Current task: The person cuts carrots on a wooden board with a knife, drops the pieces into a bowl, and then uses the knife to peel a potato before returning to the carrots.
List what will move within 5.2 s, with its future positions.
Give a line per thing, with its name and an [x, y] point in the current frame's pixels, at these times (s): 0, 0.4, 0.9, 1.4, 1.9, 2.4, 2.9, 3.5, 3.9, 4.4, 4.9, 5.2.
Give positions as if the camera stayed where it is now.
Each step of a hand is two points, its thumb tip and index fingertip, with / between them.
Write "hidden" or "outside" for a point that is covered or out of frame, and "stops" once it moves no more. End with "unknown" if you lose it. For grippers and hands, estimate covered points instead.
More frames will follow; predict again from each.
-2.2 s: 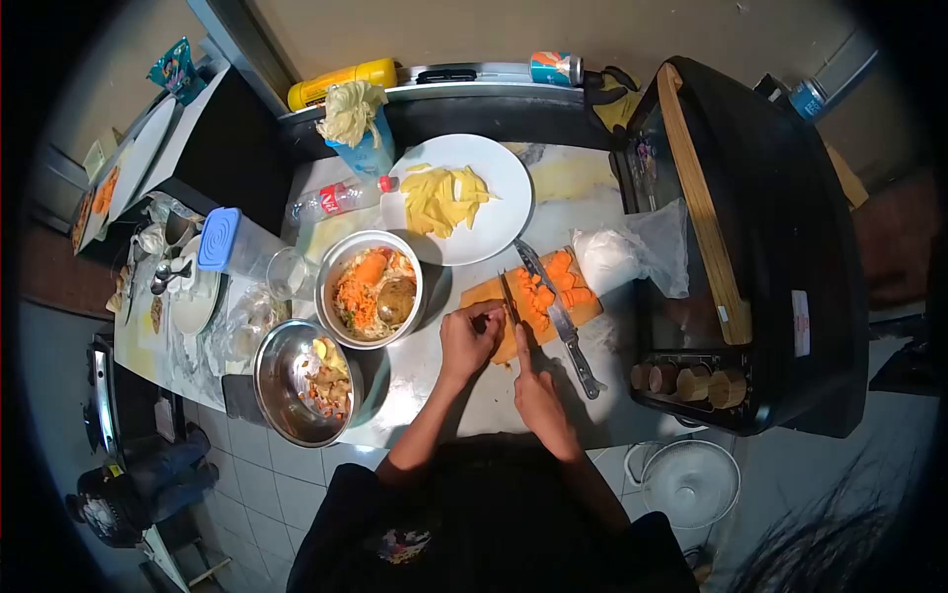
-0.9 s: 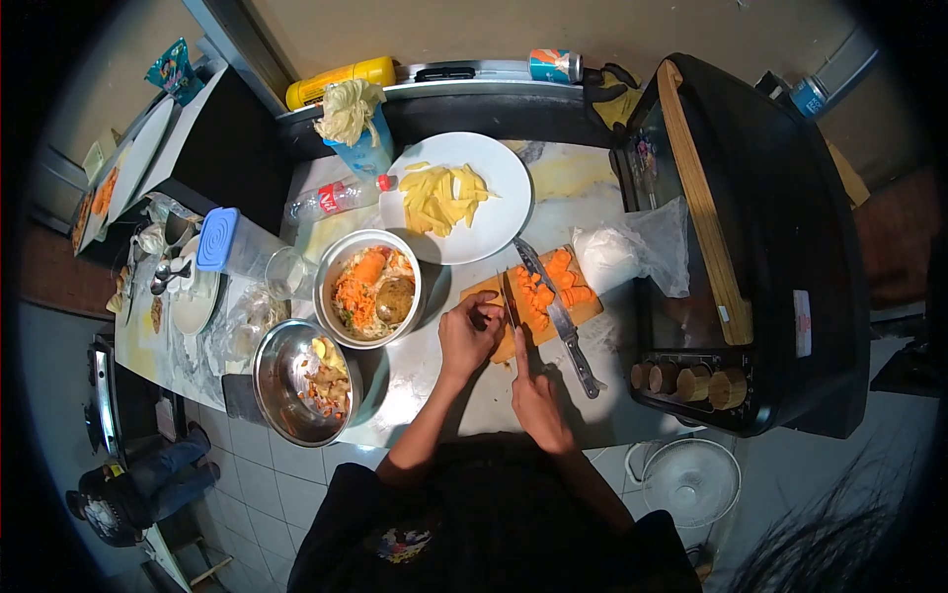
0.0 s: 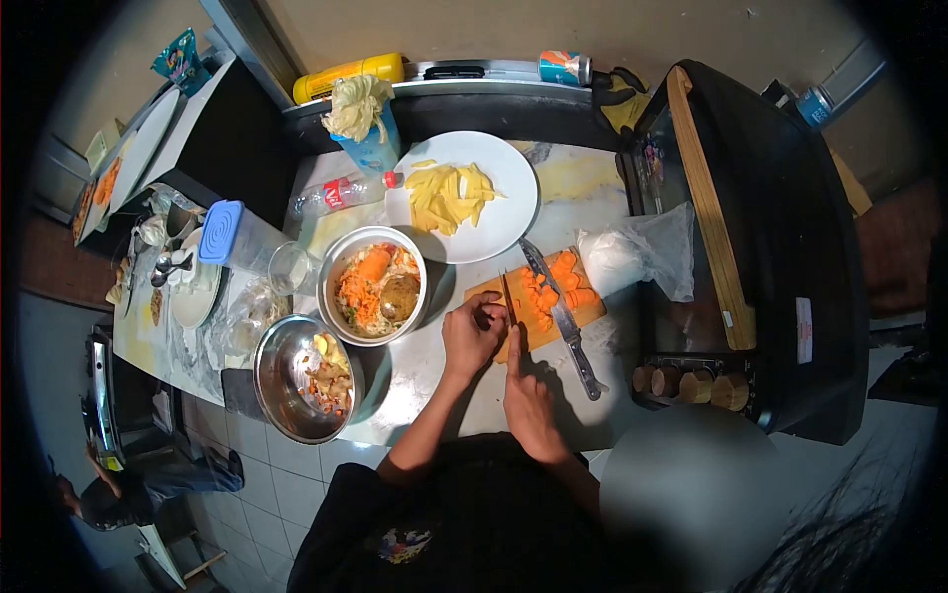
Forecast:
pointed kitchen knife with a smooth blade: [511, 316] [522, 332] [534, 331] [527, 339] [531, 348] [527, 355] [440, 336] [393, 317] [415, 332] [420, 337] [415, 335] [411, 345]
small carrot piece: [501, 314] [500, 314] [498, 313] [500, 313] [502, 314] [497, 312] [383, 285] [341, 302] [356, 306] hidden hidden hidden
left hand: [500, 316]/[496, 299] [500, 315]/[495, 300] [499, 315]/[495, 300] [504, 319]/[499, 302] [507, 322]/[501, 303] [502, 321]/[497, 300] [397, 293]/[385, 276] [349, 304]/[338, 291] [368, 311]/[355, 294] [375, 300]/[369, 295] [371, 295]/[368, 291] [363, 303]/[384, 305]
right hand: [516, 384]/[525, 332] [532, 380]/[535, 332] [539, 380]/[543, 332] [535, 382]/[537, 336] [533, 380]/[535, 337] [530, 381]/[527, 340] [462, 356]/[444, 310] [442, 347]/[412, 304] [448, 358]/[438, 304] [457, 364]/[451, 312] [457, 364]/[451, 320] [454, 376]/[453, 329]

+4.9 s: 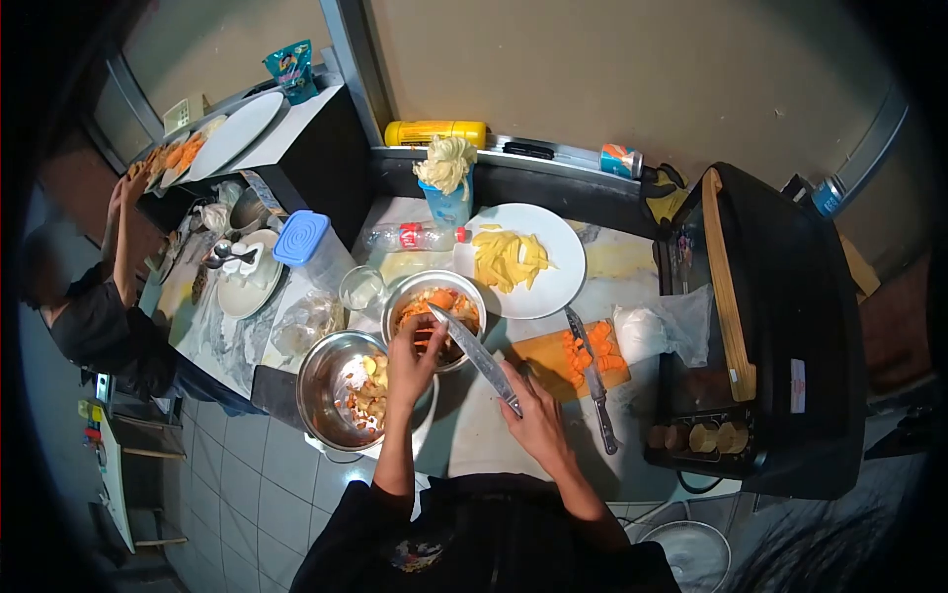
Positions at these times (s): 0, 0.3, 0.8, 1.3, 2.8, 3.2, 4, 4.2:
pointed kitchen knife with a smooth blade: [483, 362] [480, 368] [455, 369] [304, 340] [242, 303] stops
left hand: [441, 326]/[436, 323] [436, 330]/[449, 337] [476, 387]/[492, 378] [307, 331]/[319, 314] [244, 297]/[244, 299] [239, 299]/[240, 303] [571, 390]/[572, 369] [586, 371]/[583, 351]
right hand: [503, 399]/[508, 359] [501, 408]/[511, 365] [478, 425]/[493, 366] [510, 406]/[527, 365] [562, 411]/[566, 397] [605, 415]/[617, 402] [592, 421]/[604, 417] [591, 419]/[603, 414]

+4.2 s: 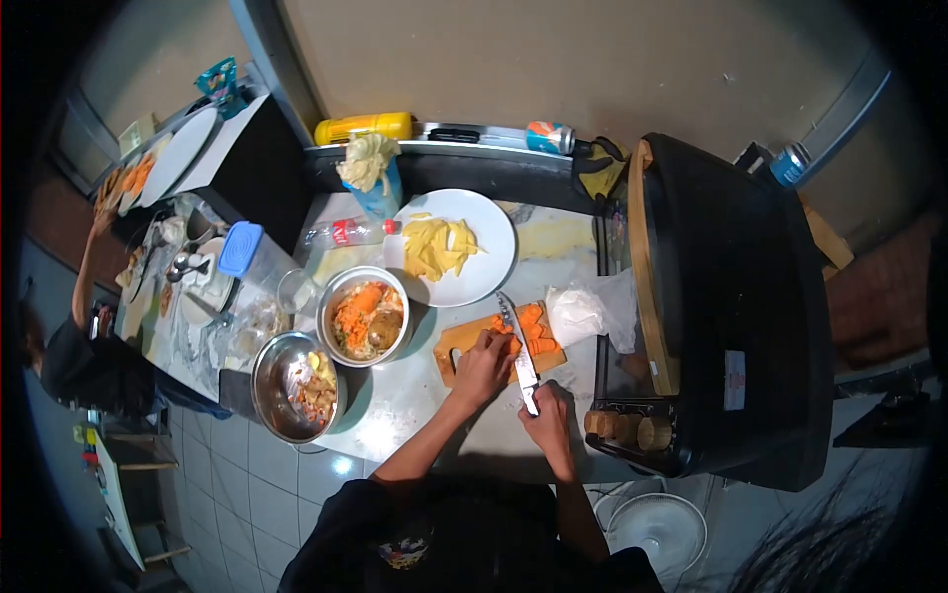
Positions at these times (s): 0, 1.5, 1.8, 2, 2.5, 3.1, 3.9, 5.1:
left hand: [513, 357]/[508, 337] [492, 325]/[494, 314] [489, 324]/[489, 317] [486, 334]/[483, 327] [498, 351]/[495, 342] [515, 344]/[511, 326] [517, 337]/[512, 331] [505, 347]/[506, 338]

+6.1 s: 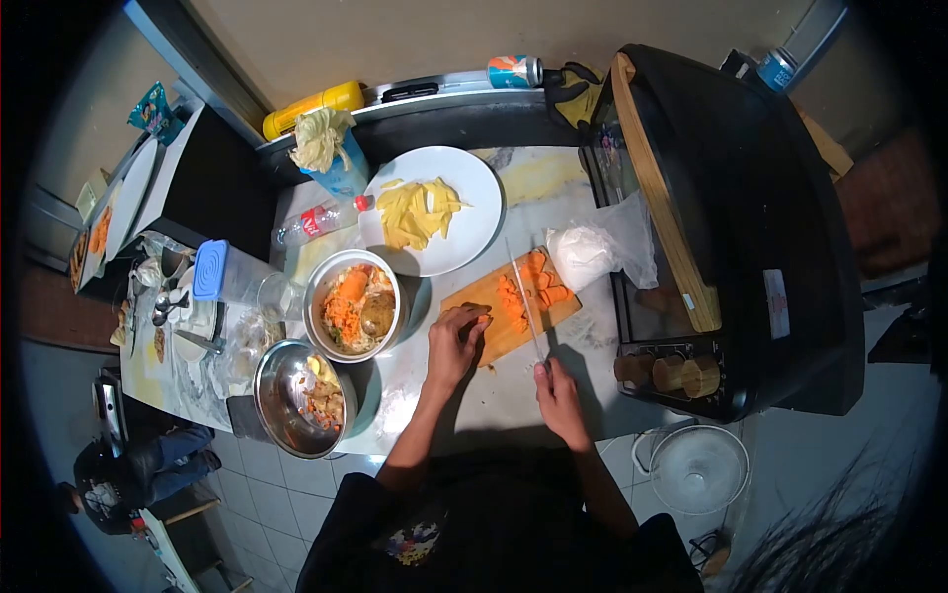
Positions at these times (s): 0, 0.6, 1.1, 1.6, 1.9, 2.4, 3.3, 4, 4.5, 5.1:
long serrated knife with a dark handle: [530, 322] [503, 329] stops
right hand: [535, 368]/[540, 372] [517, 374]/[518, 381] [513, 367]/[518, 377] [508, 366]/[514, 371] stops

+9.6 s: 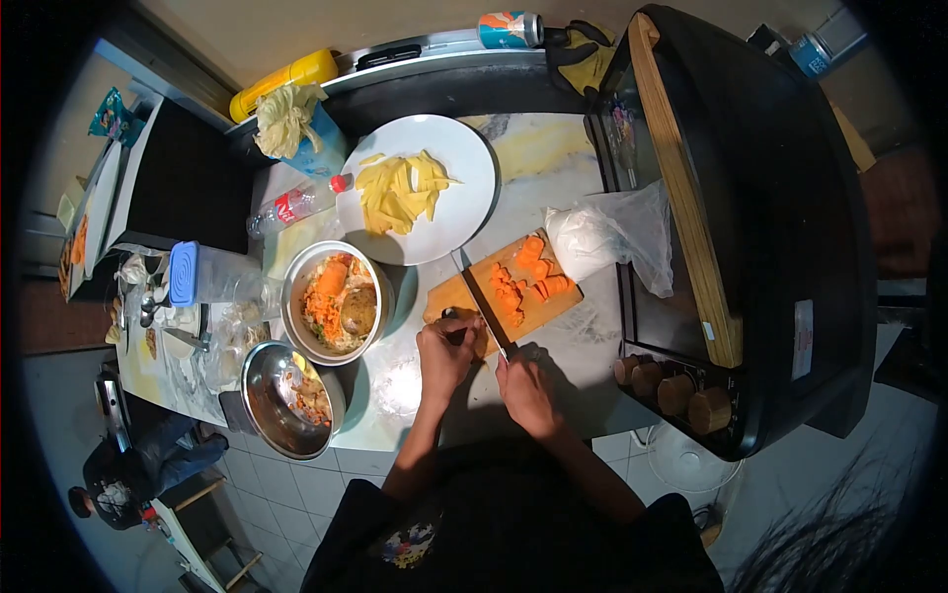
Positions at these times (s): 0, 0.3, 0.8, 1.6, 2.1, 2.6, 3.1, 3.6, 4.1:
right hand: [499, 360]/[512, 371] [493, 362]/[509, 368] [501, 369]/[513, 369] [499, 359]/[512, 360] [502, 364]/[509, 362] [499, 365]/[504, 363] [491, 367]/[500, 350] [487, 368]/[500, 363] [487, 364]/[499, 365]

